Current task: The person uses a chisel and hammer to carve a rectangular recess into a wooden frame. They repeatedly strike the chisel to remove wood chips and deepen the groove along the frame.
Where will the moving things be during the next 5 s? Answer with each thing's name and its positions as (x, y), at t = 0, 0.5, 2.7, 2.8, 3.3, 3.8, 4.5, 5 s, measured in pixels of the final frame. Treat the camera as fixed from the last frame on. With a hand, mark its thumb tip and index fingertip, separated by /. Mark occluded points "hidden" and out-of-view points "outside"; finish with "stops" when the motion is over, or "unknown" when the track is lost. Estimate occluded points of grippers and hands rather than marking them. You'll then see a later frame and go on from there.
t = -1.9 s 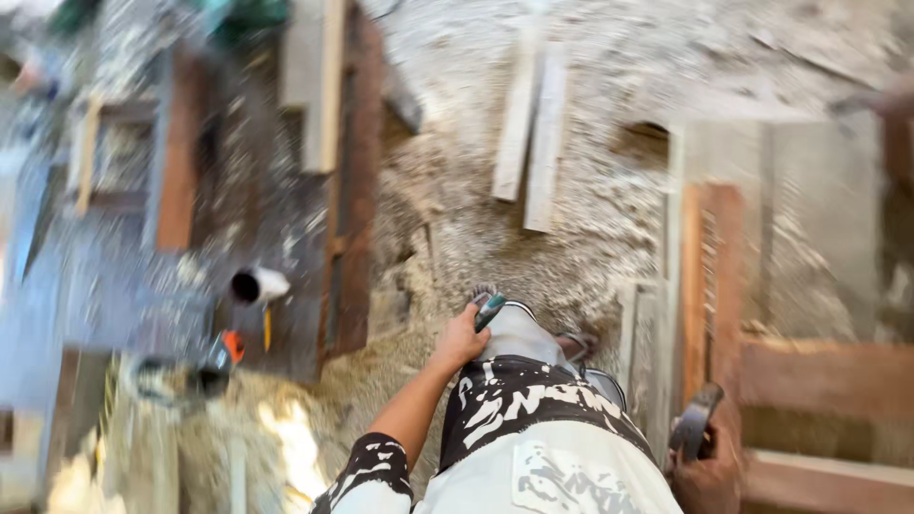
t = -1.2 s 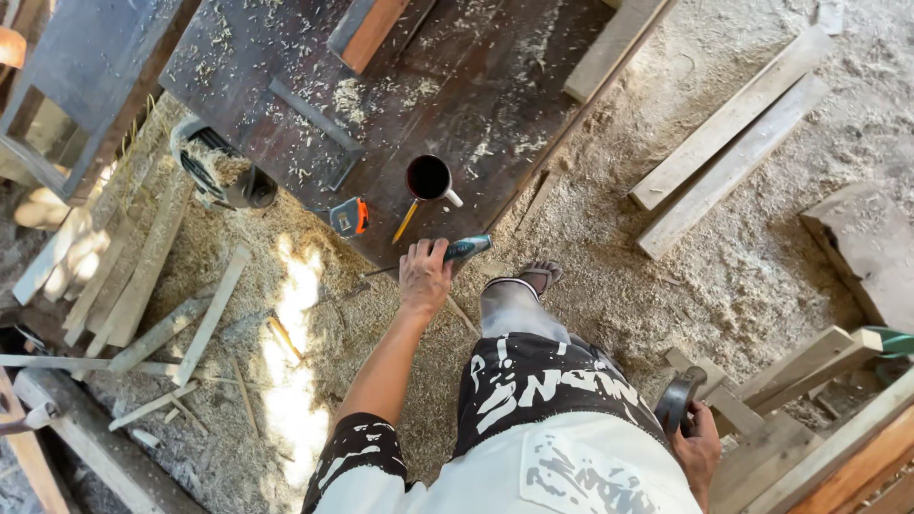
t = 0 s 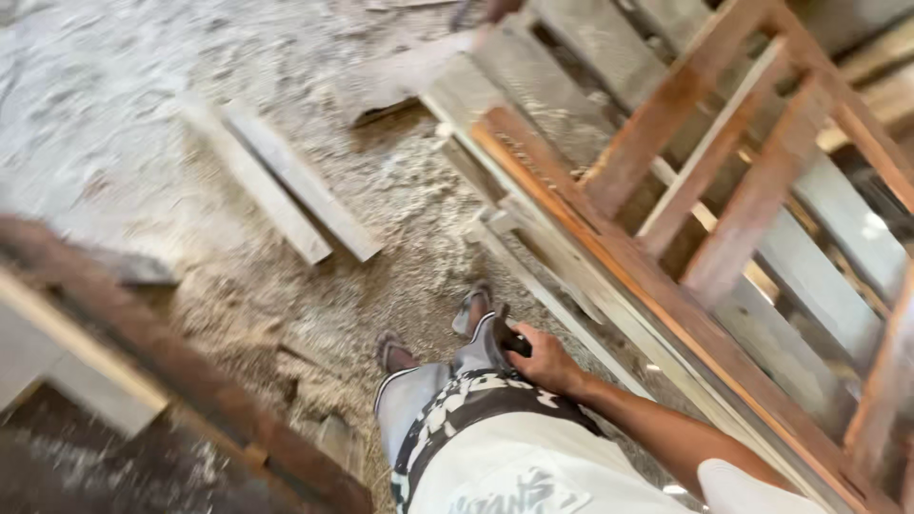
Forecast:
green-handled chisel: hidden hidden hidden hidden hidden hidden (653, 410) (577, 251)
claw hammer with black handle: (514, 340) (590, 361) hidden (730, 476) (739, 464) (730, 444) (691, 470) (675, 343)
left hand: (170, 487)/(146, 462) (208, 327)/(204, 308) (560, 357)/(551, 353) (567, 355)/(558, 350) (543, 350)/(538, 344) (533, 344)/(524, 339) (619, 378)/(626, 373) (557, 271)/(560, 275)
right hand: (506, 352)/(508, 334) (578, 334)/(590, 339) unknown

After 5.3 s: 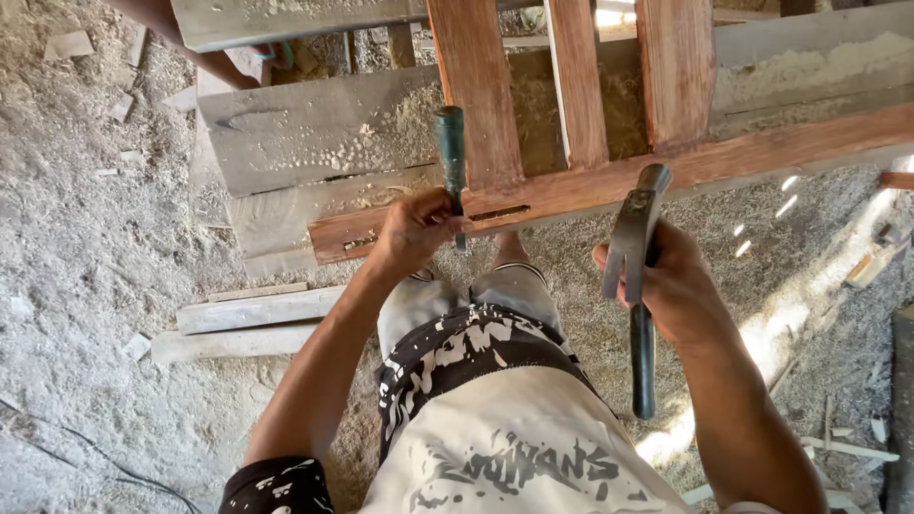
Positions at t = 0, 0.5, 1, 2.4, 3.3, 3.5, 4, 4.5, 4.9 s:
green-handled chisel: (453, 160) (438, 180) (453, 194) (444, 190) (446, 192) (447, 192) (452, 213) (477, 216) (468, 194)
claw hammer with black handle: (638, 271) (627, 251) (636, 270) (587, 208) (531, 221) (564, 200) (537, 237) (641, 224) (648, 245)
left hand: (459, 224)/(459, 220) (460, 216)/(458, 205) (463, 218)/(462, 204) (456, 212)/(457, 201) (451, 219)/(456, 189) (450, 220)/(456, 200) (449, 216)/(456, 202) (478, 228)/(480, 205) (488, 217)/(491, 198)
right hand: (601, 263)/(616, 260) (601, 239)/(600, 235) (616, 260)/(615, 251) (572, 236)/(577, 183) (497, 234)/(498, 171) (536, 238)/(556, 166) (524, 254)/(548, 188) (638, 224)/(619, 195) (648, 231)/(644, 201)

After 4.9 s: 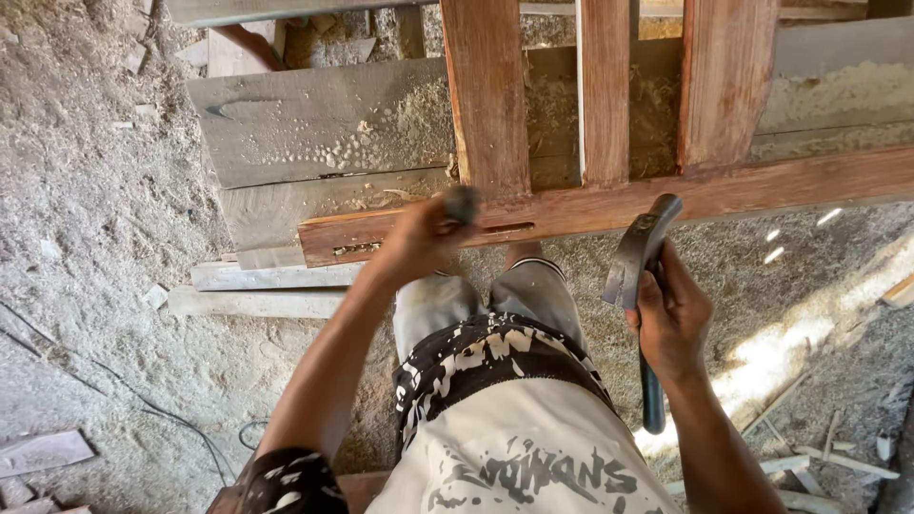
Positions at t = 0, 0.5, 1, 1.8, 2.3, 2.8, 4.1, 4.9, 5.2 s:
green-handled chisel: (457, 208) (427, 244) (429, 238) (437, 234) (441, 230) (446, 229) hidden (449, 234) (391, 205)
claw hammer with black handle: (644, 286) (636, 285) (632, 291) (628, 284) (617, 285) (617, 283) (510, 290) (657, 293) (649, 284)
left hand: (477, 234)/(482, 213) (448, 254)/(442, 213) (447, 247)/(452, 209) (454, 246)/(454, 223) (460, 242)/(456, 222) (458, 243)/(458, 220) (476, 252)/(483, 228) (464, 231)/(474, 220) (443, 209)/(446, 201)
right hand: (644, 273)/(646, 233) (635, 280)/(636, 238) (630, 286)/(640, 242) (623, 286)/(623, 243) (613, 285)/(606, 250) (608, 289)/(603, 249) (517, 296)/(509, 248) (659, 285)/(659, 251) (653, 278)/(652, 242)

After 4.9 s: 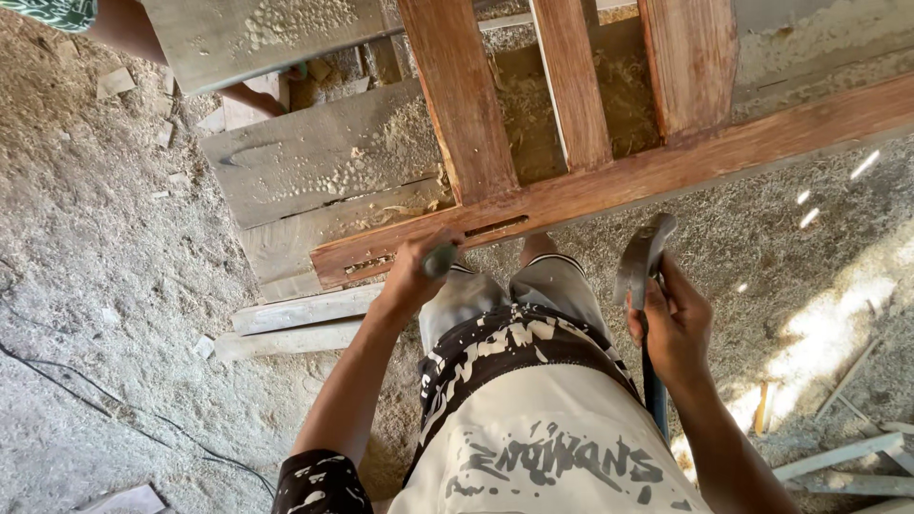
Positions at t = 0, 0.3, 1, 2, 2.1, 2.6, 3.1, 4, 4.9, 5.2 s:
green-handled chisel: (440, 258) (379, 237) (427, 245) (435, 245) (436, 245) (450, 245) (463, 244) (417, 240) (433, 242) (437, 245)
claw hammer with black handle: (647, 293) (638, 283) (630, 287) (612, 284) (595, 278) (490, 285) (513, 272) (616, 264) (604, 265) (543, 262)
left hand: (454, 253)/(462, 242) (429, 234)/(431, 227) (450, 248)/(451, 237) (443, 249)/(455, 237) (441, 249)/(454, 239) (450, 244)/(447, 231) (451, 247)/(459, 229) (442, 245)/(443, 239) stops
right hand: (646, 284)/(644, 249) (638, 276)/(636, 241) (625, 276)/(626, 241) (605, 275)/(600, 244) (586, 275)/(572, 250) (465, 295)/(457, 228) (498, 291)/(495, 237) (614, 256)/(615, 212) (597, 262)/(591, 225) (543, 282)/(533, 239)

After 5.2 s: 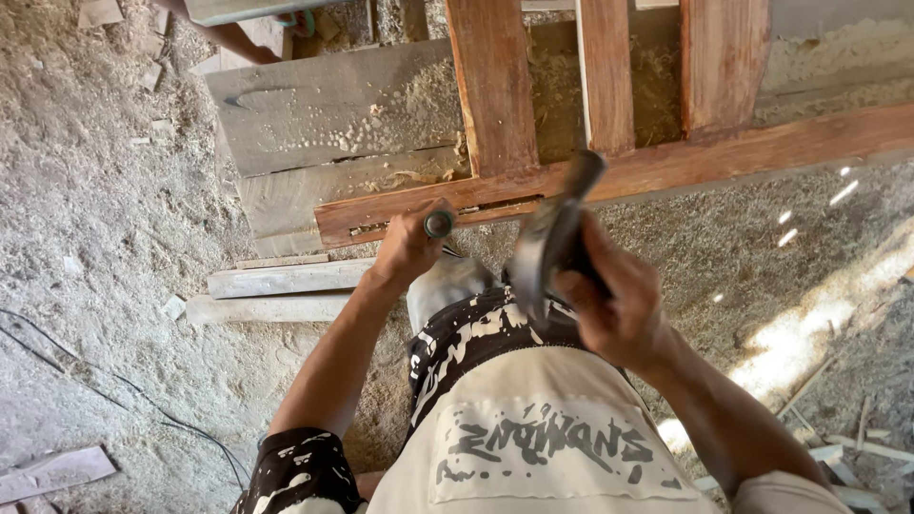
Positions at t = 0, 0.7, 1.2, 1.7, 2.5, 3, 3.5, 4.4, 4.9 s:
green-handled chisel: (438, 224) (439, 231) (440, 236) (421, 220) (428, 219) (428, 221) (432, 220) (437, 261) (440, 281)
claw hammer with black handle: (570, 257) (509, 267) (651, 258) (650, 260) (645, 262) (639, 260) (631, 257) (496, 277) (518, 294)
left hand: (441, 226)/(451, 220) (445, 222)/(449, 203) (449, 223)/(459, 218) (445, 221)/(449, 211) (442, 226)/(448, 219) (444, 224)/(449, 217) (440, 224)/(449, 218) (451, 227)/(450, 206) (439, 230)/(438, 201)
right hand: (568, 278)/(561, 231) (476, 269)/(473, 212) (657, 246)/(651, 199) (652, 250)/(647, 210) (647, 253)/(650, 207) (642, 253)/(639, 209) (626, 254)/(619, 209) (469, 291)/(462, 228) (508, 260)/(516, 203)

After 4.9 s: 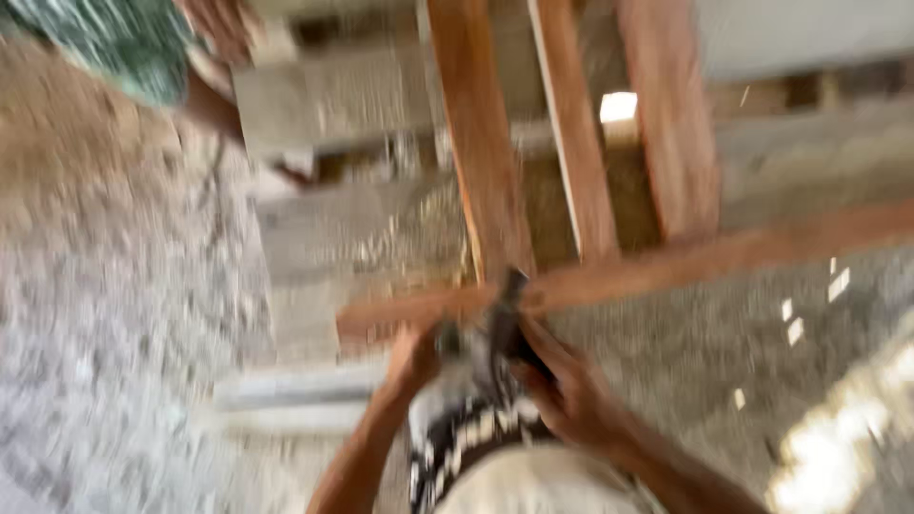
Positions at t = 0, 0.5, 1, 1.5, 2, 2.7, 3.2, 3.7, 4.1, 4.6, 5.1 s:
green-handled chisel: (447, 340) (453, 302) (374, 286) (438, 280) (447, 282) (503, 272) (540, 265) (421, 273) (441, 268) (446, 268) hidden
claw hammer with black handle: (521, 350) (628, 324) (632, 319) (628, 327) (601, 315) (513, 327) (643, 296) (629, 297) (629, 308) (624, 309) (507, 295)
left hand: (447, 290)/(445, 264) (461, 304)/(471, 276) (417, 285)/(412, 267) (459, 284)/(459, 266) (460, 285)/(463, 267) (460, 306)/(461, 277) (508, 266)/(515, 256) (443, 282)/(442, 265) (458, 275)/(456, 262) (455, 278)/(458, 260) (455, 290)/(461, 261)
right hand: (510, 317)/(517, 265) (623, 315)/(620, 287) (630, 315)/(630, 283) (627, 322)/(627, 288) (592, 326)/(581, 303) (481, 354)/(472, 299) (639, 275)/(633, 239) (633, 291)/(619, 263) (632, 305)/(630, 263) (621, 307)/(617, 266) (480, 318)/(472, 262)

